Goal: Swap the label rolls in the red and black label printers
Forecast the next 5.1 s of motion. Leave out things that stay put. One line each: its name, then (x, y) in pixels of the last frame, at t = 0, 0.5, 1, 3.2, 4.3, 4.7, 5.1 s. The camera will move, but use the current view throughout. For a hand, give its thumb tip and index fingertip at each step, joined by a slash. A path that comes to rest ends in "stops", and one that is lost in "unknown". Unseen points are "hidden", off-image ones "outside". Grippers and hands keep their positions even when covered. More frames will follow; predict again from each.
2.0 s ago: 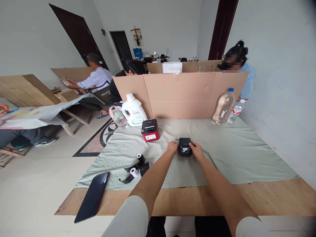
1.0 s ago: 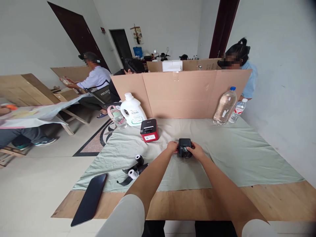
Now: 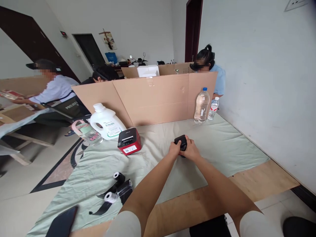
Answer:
black label printer: (181, 144) (202, 130) (202, 129) (204, 132) stops
red label printer with black lid: (129, 141) (129, 141) (129, 141) (167, 150) stops
left hand: (180, 141)/(177, 143) (191, 151)/(191, 148) (198, 197)/(200, 180) unknown
right hand: (180, 151)/(186, 136) (199, 132)/(207, 124) (199, 132)/(207, 123) (174, 157)/(175, 150) (171, 149)/(176, 140) (170, 150)/(174, 138) (171, 147)/(170, 140)

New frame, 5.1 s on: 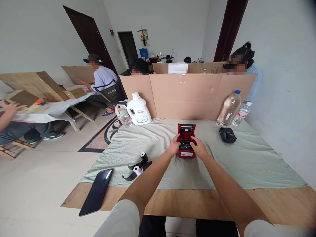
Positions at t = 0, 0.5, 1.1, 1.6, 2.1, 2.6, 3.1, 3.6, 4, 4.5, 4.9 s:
thin black label roll: hidden hidden (180, 139) (139, 144) hidden hidden hidden (148, 147) stops
black label roll with white end: (144, 157) (144, 157) (144, 157) (144, 157) (144, 157) (144, 158) (157, 148) (186, 152) (190, 143) (192, 140) (187, 140)
left hand: (181, 143)/(181, 134) (180, 144)/(178, 141) (179, 142)/(177, 136) (141, 145)/(142, 141) (142, 149)/(142, 146) (143, 157)/(146, 155) (152, 148)/(159, 144) (183, 153)/(185, 148) (190, 146)/(190, 142) (192, 142)/(192, 140) (187, 141)/(188, 137)
right hand: (192, 142)/(190, 136) (184, 143)/(184, 142) (179, 143)/(177, 138) (181, 149)/(180, 147) (181, 148)/(180, 147) (180, 148)/(180, 147) (180, 145)/(178, 145) (187, 150)/(187, 148) (188, 145)/(190, 141) (191, 144)/(194, 138) (191, 149)/(190, 146)

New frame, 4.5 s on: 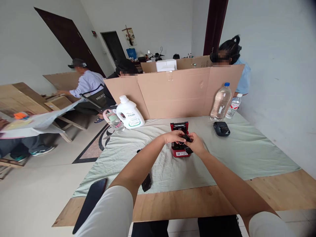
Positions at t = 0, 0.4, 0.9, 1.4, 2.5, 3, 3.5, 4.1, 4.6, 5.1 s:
red label printer with black lid: (180, 143) (180, 143) (180, 142) (180, 143) (181, 143) (181, 143) (180, 143) (176, 140) (145, 129) (146, 131)
left hand: (185, 141)/(186, 138) (181, 140)/(183, 135) (182, 142)/(182, 138) (177, 136)/(180, 136) (175, 141)/(182, 140) (177, 144)/(183, 140) (176, 146)/(181, 139) (165, 135)/(174, 136) (132, 125)/(142, 126) unknown
right hand: (185, 142)/(187, 137) (185, 148)/(185, 145) (185, 149)/(183, 147) (185, 150)/(181, 145) (185, 151)/(182, 147) (185, 151)/(183, 140) (186, 151)/(183, 141) (177, 138)/(179, 135) (147, 126)/(149, 126) (159, 137)/(162, 132)

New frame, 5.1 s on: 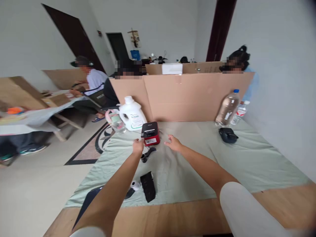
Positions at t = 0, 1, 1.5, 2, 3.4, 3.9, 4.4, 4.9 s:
black label printer: (228, 136) (223, 136) (192, 156) stops
right hand: (165, 142)/(168, 136) (220, 142)/(235, 136) (190, 166)/(201, 152) (197, 159)/(197, 155) (192, 159)/(192, 151) (194, 156)/(197, 148) (196, 155)/(196, 150) (193, 152)/(190, 149)

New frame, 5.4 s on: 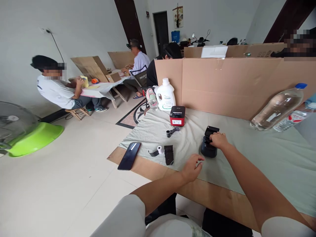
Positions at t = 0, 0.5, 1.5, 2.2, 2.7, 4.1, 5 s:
black label roll with white end: (160, 150) (160, 150) (156, 147) (211, 144) (209, 141) (210, 141) (212, 140)
black label roll with loose strip: hidden hidden (178, 157) (183, 169) stops
left hand: (201, 163)/(204, 160) (197, 153)/(200, 151) (159, 141)/(157, 141) (208, 135)/(205, 141) (202, 142)/(207, 138) (207, 142)/(210, 141) (207, 131)/(215, 125)
right hand: (211, 143)/(211, 141) (212, 144)/(211, 142) (177, 154)/(180, 151) (217, 146)/(214, 141) (214, 143)/(213, 138) (214, 144)/(211, 141) (210, 152)/(209, 145)

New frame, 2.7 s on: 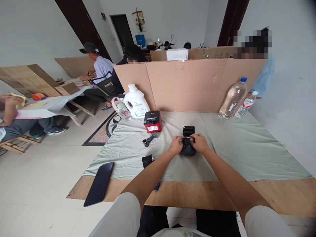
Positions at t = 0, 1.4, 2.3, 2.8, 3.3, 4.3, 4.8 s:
black label printer: (188, 146) (188, 146) (188, 144) (189, 145) (189, 145) (187, 145) (199, 136)
left hand: (181, 143)/(184, 138) (185, 142)/(188, 140) (183, 131)/(189, 124) (184, 140)/(191, 141) (187, 145)/(191, 144) (179, 147)/(183, 142) (181, 158)/(184, 153)
right hand: (192, 141)/(190, 137) (191, 142)/(189, 140) (189, 152)/(187, 145) (189, 153)/(187, 146) (189, 153)/(188, 146) (185, 151)/(189, 143) (194, 143)/(200, 131)

